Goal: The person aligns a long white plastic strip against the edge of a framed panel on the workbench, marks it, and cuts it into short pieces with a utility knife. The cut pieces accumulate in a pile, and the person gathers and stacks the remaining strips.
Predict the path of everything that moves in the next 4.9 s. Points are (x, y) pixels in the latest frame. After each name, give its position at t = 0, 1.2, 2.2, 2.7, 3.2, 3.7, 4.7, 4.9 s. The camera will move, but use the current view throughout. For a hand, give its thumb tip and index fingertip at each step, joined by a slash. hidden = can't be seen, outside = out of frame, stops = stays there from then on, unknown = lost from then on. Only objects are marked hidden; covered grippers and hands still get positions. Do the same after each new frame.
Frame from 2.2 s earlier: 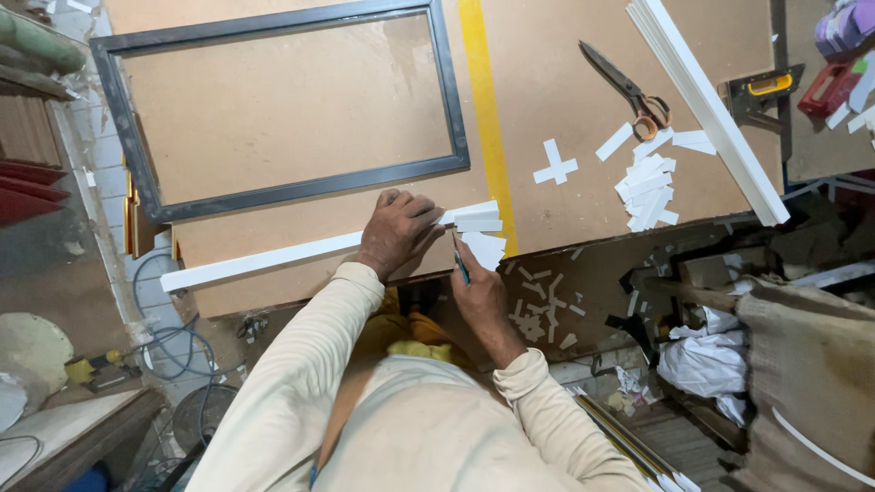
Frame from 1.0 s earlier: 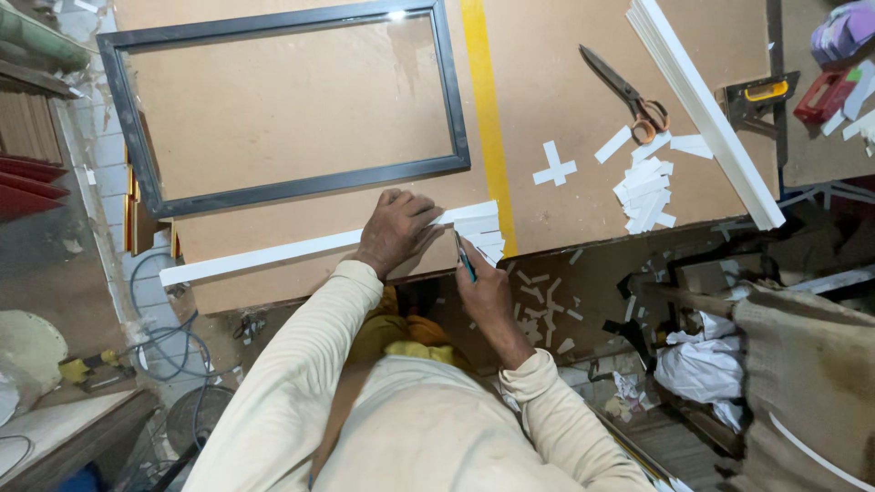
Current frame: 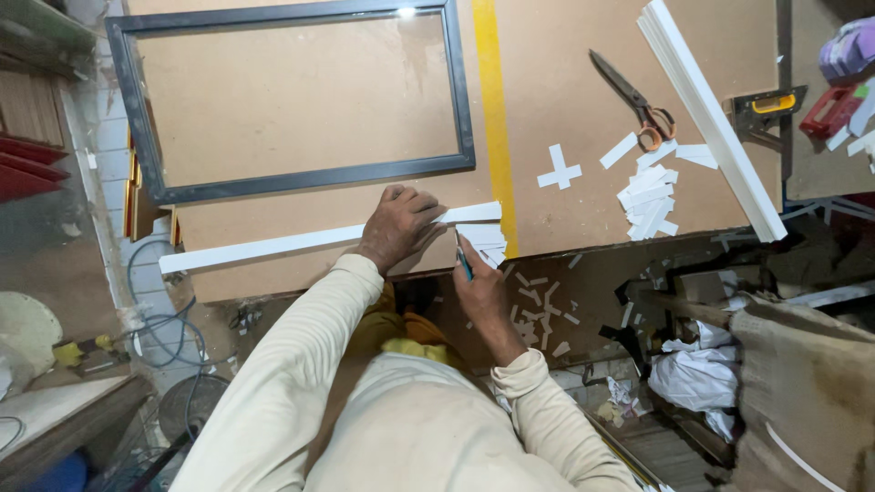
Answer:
teal utility knife: (465, 264) (473, 252) (476, 250) (462, 241) (475, 252) (463, 243) (463, 253) (471, 256)
right hand: (457, 261)/(458, 231) (464, 247)/(470, 217) (467, 246)/(473, 216) (457, 240)/(458, 210) (469, 245)/(475, 216) (456, 242)/(458, 212) (456, 255)/(459, 225) (464, 258)/(467, 229)

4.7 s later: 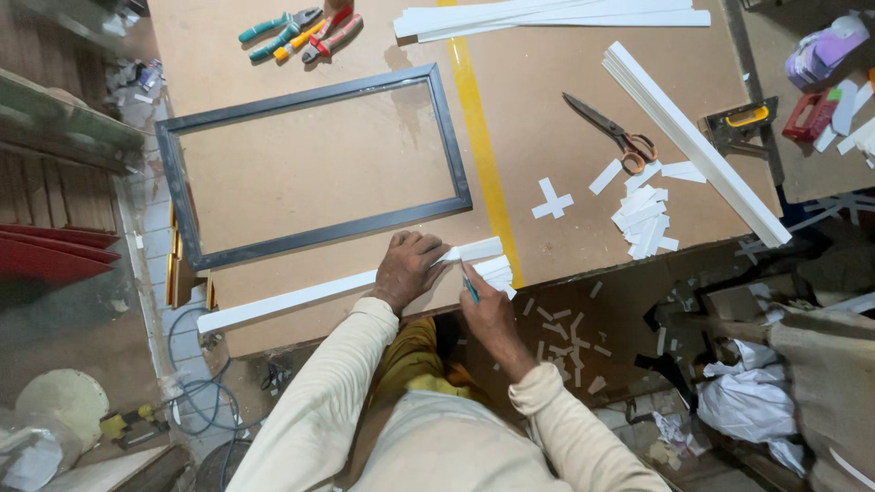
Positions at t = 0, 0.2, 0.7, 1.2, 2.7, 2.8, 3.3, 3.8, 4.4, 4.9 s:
teal utility knife: (470, 288) (477, 290) (469, 274) (479, 291) (472, 277) (470, 278) (483, 272) (470, 300) (486, 296) (491, 220)
bunch of short white offcuts: (495, 271) (495, 271) (495, 271) (495, 271) (495, 271) (495, 271) (495, 271) (495, 271) (507, 284) hidden
right hand: (464, 291)/(464, 263) (471, 293)/(471, 265) (464, 275)/(462, 247) (473, 288)/(475, 258) (462, 273)/(461, 244) (464, 278)/(464, 250) (473, 272)/(478, 246) (467, 298)/(467, 268) (486, 299)/(491, 262) (480, 235)/(492, 210)

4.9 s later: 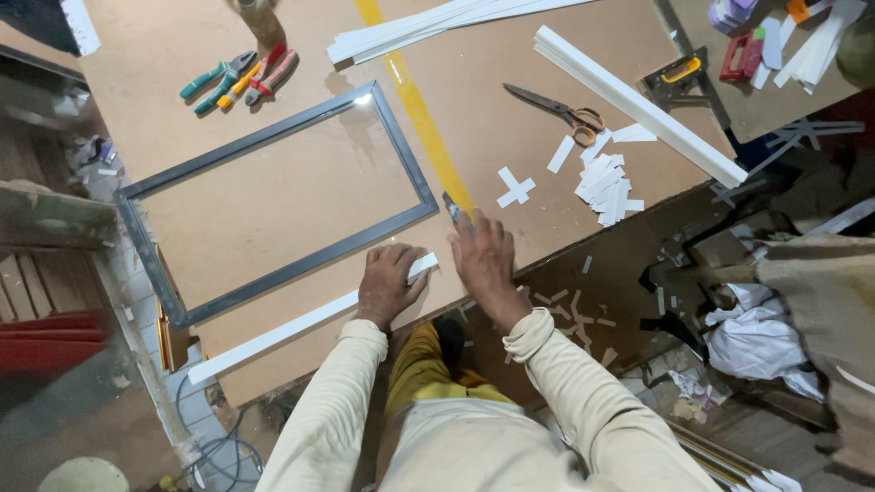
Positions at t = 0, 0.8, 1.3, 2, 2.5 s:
teal utility knife: (457, 219) (483, 231) stops
bundle of long white strips: (314, 318) (328, 317) (491, 200) (647, 104) (634, 114)
left hand: (428, 273)/(422, 247) (405, 298)/(399, 276) (419, 215)/(433, 185) (602, 74)/(617, 60) (583, 88)/(609, 60)
right hand: (445, 235)/(451, 209) (429, 281)/(430, 266) (617, 208)/(614, 193) (724, 179)/(736, 165) (710, 189)/(727, 169)

